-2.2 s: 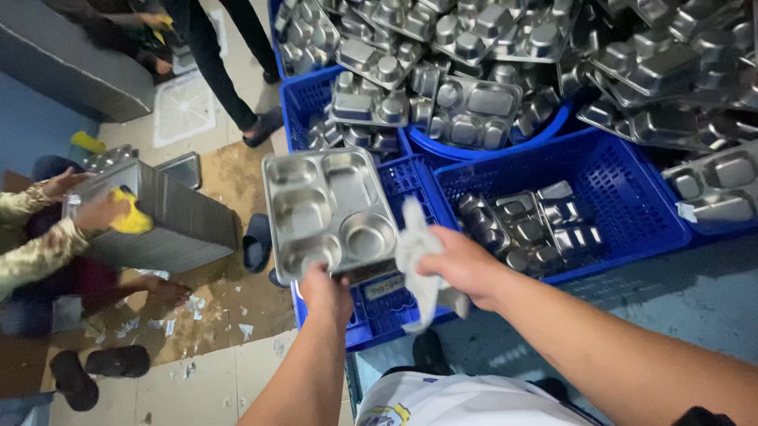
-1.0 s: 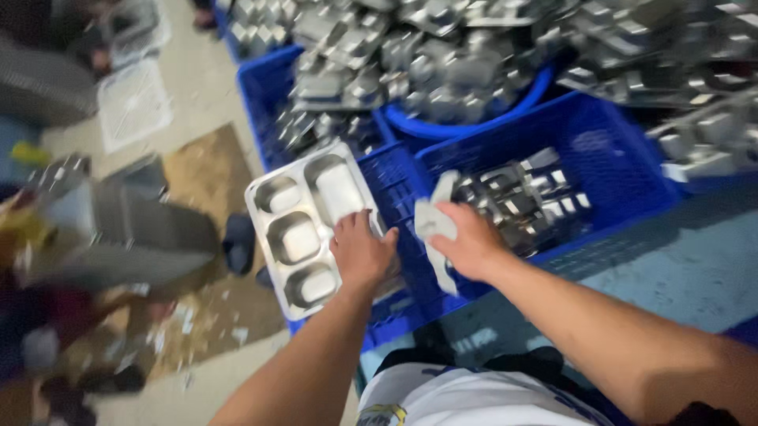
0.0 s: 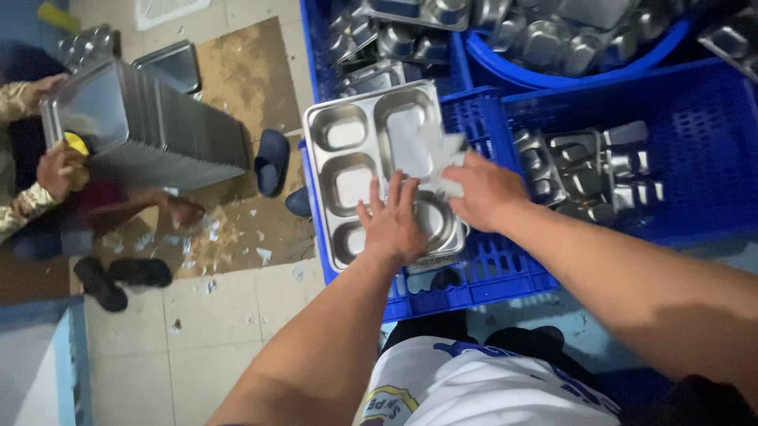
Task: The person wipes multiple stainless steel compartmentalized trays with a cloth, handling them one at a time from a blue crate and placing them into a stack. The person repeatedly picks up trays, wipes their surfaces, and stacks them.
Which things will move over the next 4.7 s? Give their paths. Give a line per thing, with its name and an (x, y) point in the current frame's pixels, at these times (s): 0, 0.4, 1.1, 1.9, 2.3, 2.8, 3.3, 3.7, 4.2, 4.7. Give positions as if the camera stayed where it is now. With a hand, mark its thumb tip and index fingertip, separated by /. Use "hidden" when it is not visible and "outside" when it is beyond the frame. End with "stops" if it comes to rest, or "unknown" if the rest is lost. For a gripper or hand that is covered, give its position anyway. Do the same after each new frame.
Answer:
light grey wiping cloth: (445, 163) (421, 150) (511, 269) (614, 241) outside outside outside outside outside outside
left hand: (419, 238)/(412, 181) (415, 233)/(406, 174) (407, 226)/(410, 170) (569, 200)/(545, 194) outside outside outside outside (720, 222)/(717, 201) (728, 148)/(742, 137)
right hand: (446, 205)/(439, 176) (437, 193)/(416, 175) (500, 245)/(499, 235) (649, 281)/(646, 224) outside outside outside outside outside outside

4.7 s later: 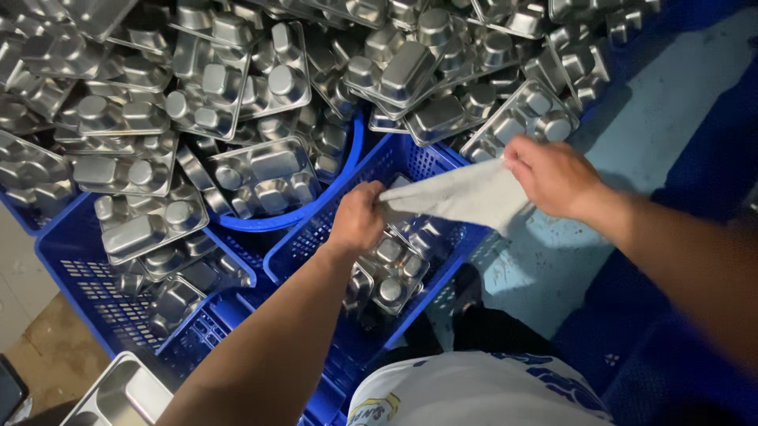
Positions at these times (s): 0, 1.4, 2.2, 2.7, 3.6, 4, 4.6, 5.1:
light grey wiping cloth: (464, 195) (458, 232) (470, 257) (550, 247) outside outside outside (738, 217)
steel compartment tray: (391, 270) (377, 228) (351, 235) (488, 167) outside outside outside outside
left hand: (382, 208)/(386, 195) (407, 249)/(379, 246) (355, 239)/(350, 237) (427, 215)/(398, 189) outside outside outside outside
right hand: (508, 164)/(511, 158) (471, 227)/(458, 228) (487, 258)/(474, 257) (559, 192)/(523, 185) outside outside outside (743, 189)/(736, 116)

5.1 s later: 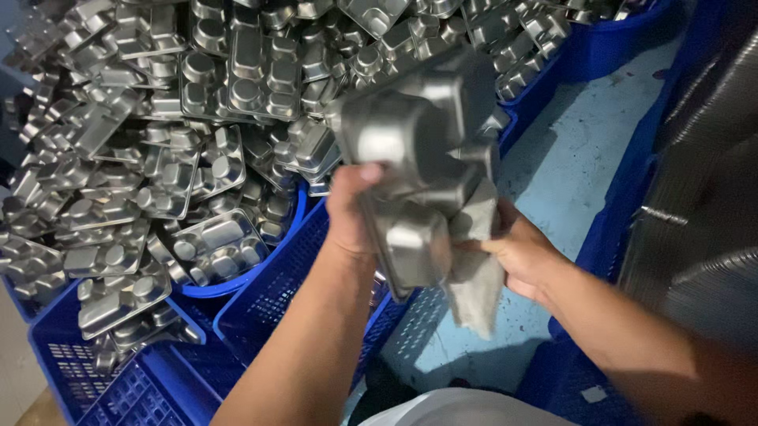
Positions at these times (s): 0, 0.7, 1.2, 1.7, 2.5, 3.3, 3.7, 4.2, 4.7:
light grey wiping cloth: (476, 260) (532, 237) (524, 140) (420, 196) (307, 331) (348, 307) (262, 233) (217, 281) (311, 206)
steel compartment tray: (420, 172) (438, 223) (416, 236) (278, 302) (161, 242) (251, 176) (217, 194) (220, 152) (196, 181)
left hand: (367, 166)/(402, 143) (330, 217)/(403, 181) (335, 287)/(398, 205) (121, 421)/(235, 254) (162, 291)/(156, 174) (149, 224)/(201, 193) (123, 193)/(185, 166) (103, 200)/(162, 163) (85, 218)/(143, 178)
right hand: (462, 243)/(470, 197) (507, 192)/(507, 175) (624, 86)/(504, 91) (353, 100)/(360, 118) (315, 245)/(291, 258) (330, 236)/(365, 239) (249, 359)/(204, 272) (245, 218)/(269, 168) (297, 191)/(307, 161)

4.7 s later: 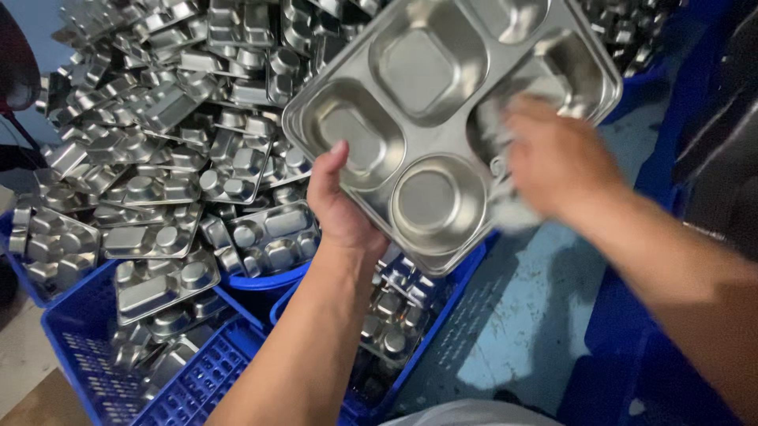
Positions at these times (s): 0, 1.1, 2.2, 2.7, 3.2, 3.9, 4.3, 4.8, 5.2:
light grey wiping cloth: (512, 160) (663, 56) (403, 146) (419, 218) (501, 227) (338, 379) (384, 337) (493, 282) (575, 275)
steel compartment tray: (450, 118) (485, 139) (459, 193) (451, 189) (345, 259) (262, 406) outside stops
left hand: (339, 141)/(375, 119) (348, 170)/(382, 145) (367, 176)/(405, 169) (324, 208)/(369, 189) (286, 345)/(306, 311) outside (322, 342)/(336, 328) (510, 303)/(500, 288) (597, 325)/(568, 294)
right hand: (512, 143)/(511, 122) (532, 103)/(547, 81) (387, 200)/(412, 142) (442, 216)/(413, 188) (502, 224)/(479, 225) (345, 363)/(334, 363) (421, 297)/(373, 300) (543, 296)/(517, 312) (600, 262)/(560, 263)

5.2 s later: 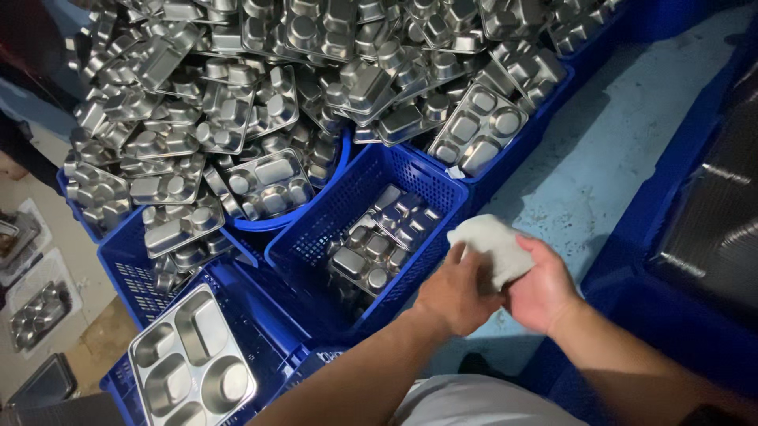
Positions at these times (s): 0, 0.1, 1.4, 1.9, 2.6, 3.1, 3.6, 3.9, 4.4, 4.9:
light grey wiping cloth: (491, 248) (494, 247) (492, 245) (472, 233) (388, 65) (500, 56) (539, 111) (511, 179) (460, 106) (573, 97)
steel compartment tray: (367, 258) (367, 258) (366, 239) (348, 247) (407, 151) (468, 131) (468, 118) (476, 76) (395, 69) (368, 56)
left hand: (496, 302)/(482, 267) (481, 310)/(467, 285) (396, 222)/(395, 221) (388, 209)/(379, 210) (378, 87)/(396, 82) (446, 27)/(489, 41) outside/(496, 14) outside (304, 38)/(380, 10) (196, 27)/outside
right hand: (519, 237)/(486, 234) (527, 232)/(496, 225) (516, 237)/(496, 242) (484, 224)/(468, 227) (404, 129)/(393, 79) (485, 87)/outside (515, 184)/(546, 79) (492, 202)/(509, 112) (462, 165)/(438, 57) (536, 103)/(571, 74)

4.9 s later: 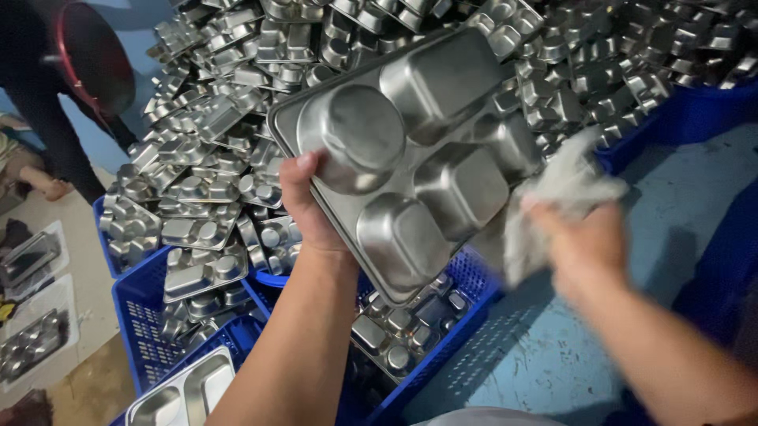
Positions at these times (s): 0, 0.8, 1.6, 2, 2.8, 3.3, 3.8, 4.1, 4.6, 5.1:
light grey wiping cloth: (557, 201) (630, 121) (583, 218) (530, 252) (596, 286) (498, 197) (549, 75) (536, 210) (575, 156) (512, 177)
steel compartment tray: (403, 160) (494, 207) (448, 187) (490, 148) (482, 203) (535, 240) (521, 180) (532, 189) (530, 183) (474, 174)
left hand: (308, 159)/(357, 119) (429, 221)/(473, 180) (340, 172)/(386, 129) (496, 222)/(495, 127) (455, 201)/(451, 188) (485, 202)/(500, 202) (462, 161)/(489, 157) (491, 190)/(488, 169) (469, 190)/(470, 162) (426, 187)/(425, 158)
right hand: (528, 204)/(555, 183) (701, 76)/(614, 70) (556, 189)/(532, 199) (548, 187)/(501, 198) (541, 220)/(556, 221) (487, 293)/(489, 242) (538, 123)/(532, 94) (518, 214)/(514, 178) (543, 156)/(550, 125) (492, 247)/(530, 231)

